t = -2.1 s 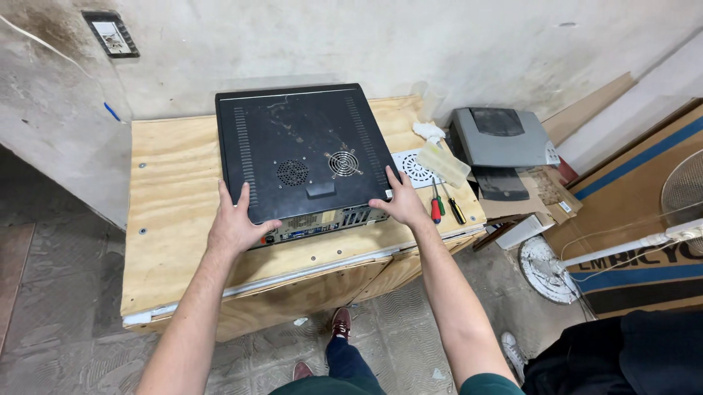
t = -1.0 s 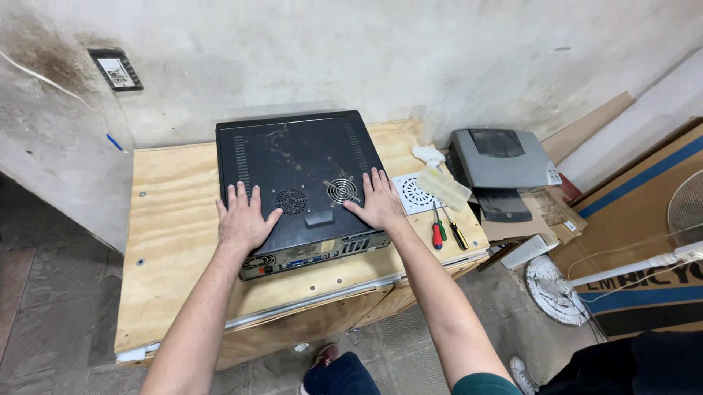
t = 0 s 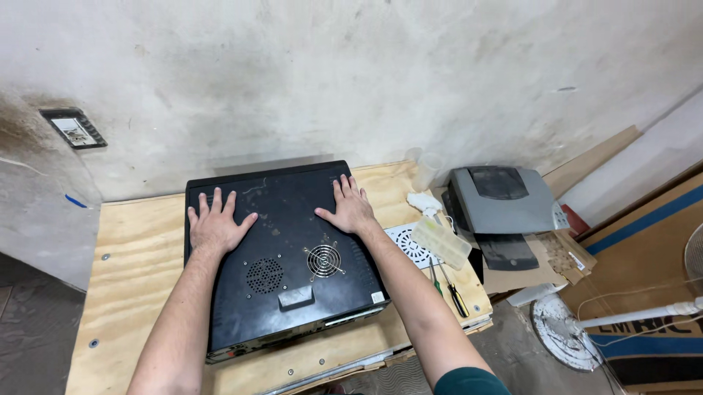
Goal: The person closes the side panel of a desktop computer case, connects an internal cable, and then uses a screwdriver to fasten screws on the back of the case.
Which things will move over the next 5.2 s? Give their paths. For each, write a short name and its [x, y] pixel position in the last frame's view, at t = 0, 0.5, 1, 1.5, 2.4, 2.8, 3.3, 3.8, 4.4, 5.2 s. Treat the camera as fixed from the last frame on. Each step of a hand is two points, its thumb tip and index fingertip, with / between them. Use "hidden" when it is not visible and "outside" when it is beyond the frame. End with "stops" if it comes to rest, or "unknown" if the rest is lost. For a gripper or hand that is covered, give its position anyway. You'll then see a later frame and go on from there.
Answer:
left hand: [256, 211]/[233, 195] [256, 207]/[233, 191] [258, 208]/[234, 191] [258, 209]/[234, 192] [249, 221]/[234, 206] [252, 248]/[238, 230] [252, 262]/[239, 242] [254, 258]/[242, 240] [338, 272]/[324, 249] [334, 271]/[322, 249]
right hand: [314, 208]/[335, 182] [308, 199]/[328, 175] [309, 200]/[329, 175] [309, 200]/[329, 175] [333, 237]/[337, 212] [339, 264]/[347, 231] [347, 265]/[352, 237] [365, 291]/[371, 262] [428, 303]/[430, 298] [459, 297]/[462, 294]

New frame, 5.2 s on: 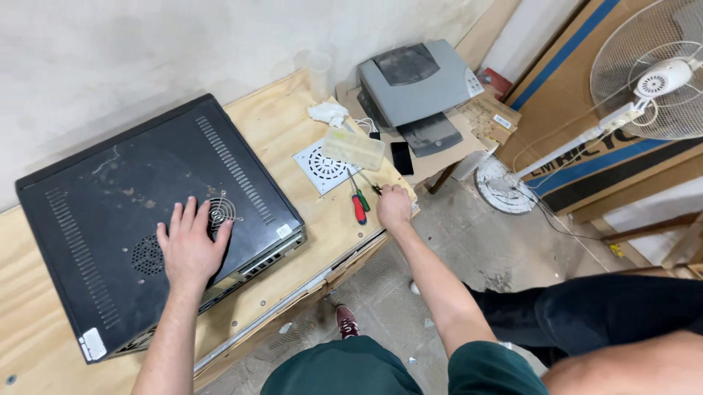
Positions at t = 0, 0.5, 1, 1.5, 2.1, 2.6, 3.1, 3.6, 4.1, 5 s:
black and yellow screwdriver: [376, 189] [269, 186] [215, 189] [210, 190] [210, 199] [208, 201] [196, 199] [213, 182] [209, 190] [201, 204]
left hand: [228, 221]/[208, 202] [229, 225]/[226, 202] [237, 211]/[241, 205] [237, 214]/[239, 208] [236, 213]/[237, 205] [242, 215]/[239, 208] [242, 214]/[241, 213] [244, 212]/[244, 211] [240, 211]/[238, 208] [207, 236]/[206, 228]
right hand: [383, 197]/[386, 192] [279, 188]/[270, 172] [214, 193]/[208, 176] [214, 195]/[204, 181] [222, 198]/[210, 195] [219, 208]/[210, 195] [181, 219]/[188, 220] [193, 174]/[206, 194] [174, 188]/[202, 198] [172, 188]/[193, 201]

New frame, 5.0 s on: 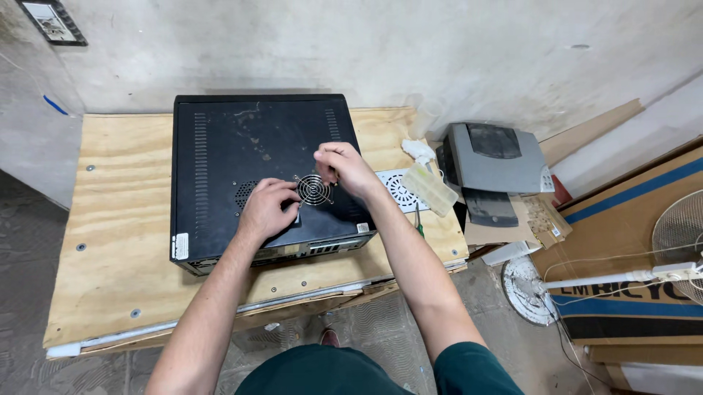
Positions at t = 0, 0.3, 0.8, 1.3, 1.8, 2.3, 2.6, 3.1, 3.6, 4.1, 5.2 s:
black computer case side panel: [268, 173] [268, 173] [268, 173] [268, 173] [270, 176] [269, 172] [267, 172] [264, 167] [264, 149] stops
black and yellow screwdriver: [333, 176] [332, 171] [330, 162] hidden hidden hidden hidden hidden hidden hidden [404, 234]
left hand: [297, 205]/[299, 198] [295, 206]/[298, 200] [296, 203]/[297, 199] [263, 212]/[254, 191] [231, 259]/[200, 213] [229, 259]/[198, 214] [230, 259]/[198, 214] [230, 256]/[196, 214] [219, 233]/[195, 197] [213, 233]/[188, 203] [238, 223]/[227, 201]
right hand: [313, 153]/[322, 171] [330, 137]/[322, 160] [306, 149]/[311, 166] [340, 205]/[349, 190] [345, 238]/[363, 199] [348, 235]/[363, 199] [348, 235]/[364, 199] [347, 223]/[360, 190] [348, 202]/[355, 172] [348, 202]/[354, 174] [408, 206]/[409, 199]

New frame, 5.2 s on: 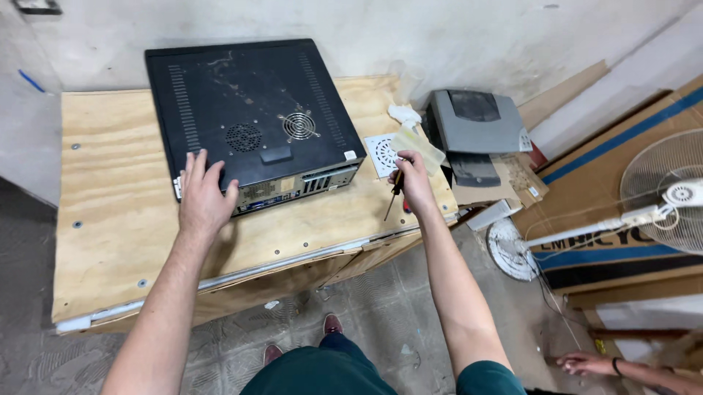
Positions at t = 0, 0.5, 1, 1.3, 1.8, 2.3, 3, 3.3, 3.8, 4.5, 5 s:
black and yellow screwdriver: [397, 187] [428, 179] [413, 178] [383, 181] [375, 184] [380, 188] [348, 202] [356, 199] [359, 194] [360, 187] [354, 186]
left hand: [235, 184]/[222, 164] [294, 151]/[277, 137] [295, 145]/[283, 134] [295, 143]/[283, 134] [294, 142]/[283, 132] [291, 147]/[290, 140] [336, 210]/[340, 199] [346, 212]/[350, 205] [344, 204]/[347, 198] [341, 193]/[343, 188] [340, 187]/[342, 187]
right hand: [398, 159]/[399, 153] [437, 176]/[446, 184] [409, 180]/[413, 188] [389, 185]/[386, 181] [388, 188]/[384, 185] [377, 196]/[378, 194] [334, 209]/[334, 206] [344, 209]/[345, 205] [344, 204]/[344, 199] [349, 195]/[347, 189] [343, 193]/[342, 187]

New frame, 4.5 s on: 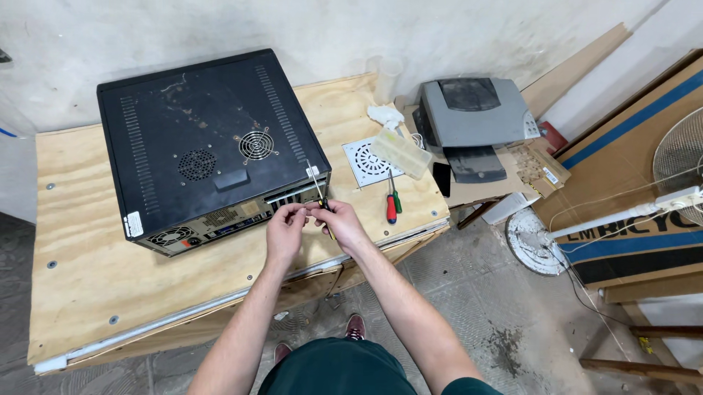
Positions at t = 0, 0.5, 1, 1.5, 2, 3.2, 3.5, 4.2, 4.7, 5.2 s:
black and yellow screwdriver: [323, 203] [318, 202] [320, 205] [329, 217] [324, 211] [323, 202] [322, 205] [342, 215] [336, 226] [330, 213]
left hand: [302, 211]/[304, 206] [303, 204]/[306, 203] [290, 192]/[295, 192] [296, 192]/[301, 191] [298, 185]/[304, 183] [302, 186]/[308, 182] [307, 188]/[314, 184] [294, 210]/[298, 209] [304, 205]/[305, 200] [304, 189]/[307, 186]
right hand: [310, 212]/[309, 206] [305, 211]/[305, 204] [319, 214]/[313, 194] [332, 224]/[325, 211] [328, 222]/[322, 206] [324, 220]/[317, 200] [326, 213]/[319, 201] [344, 224]/[338, 211] [337, 232]/[329, 219] [333, 223]/[327, 209]

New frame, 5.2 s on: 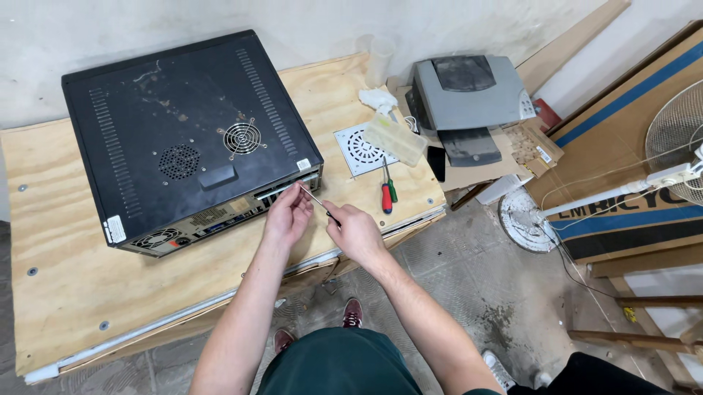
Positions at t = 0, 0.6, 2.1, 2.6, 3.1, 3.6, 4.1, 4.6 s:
black and yellow screwdriver: [326, 211] [318, 200] [324, 198] [324, 199] [318, 195] [321, 204] [319, 208] [319, 212]
left hand: [298, 184]/[301, 181] [291, 178]/[297, 176] [303, 178]/[306, 177] [308, 176]/[309, 180] [269, 163]/[248, 136] [272, 163]/[248, 138] [282, 183]/[263, 142] [283, 184]/[265, 142]
right hand: [330, 221]/[323, 207] [321, 217]/[313, 197] [331, 209]/[331, 198] [334, 215]/[331, 202] [328, 209]/[328, 198] [320, 215]/[329, 202] [314, 207]/[317, 209] [324, 207]/[321, 208]

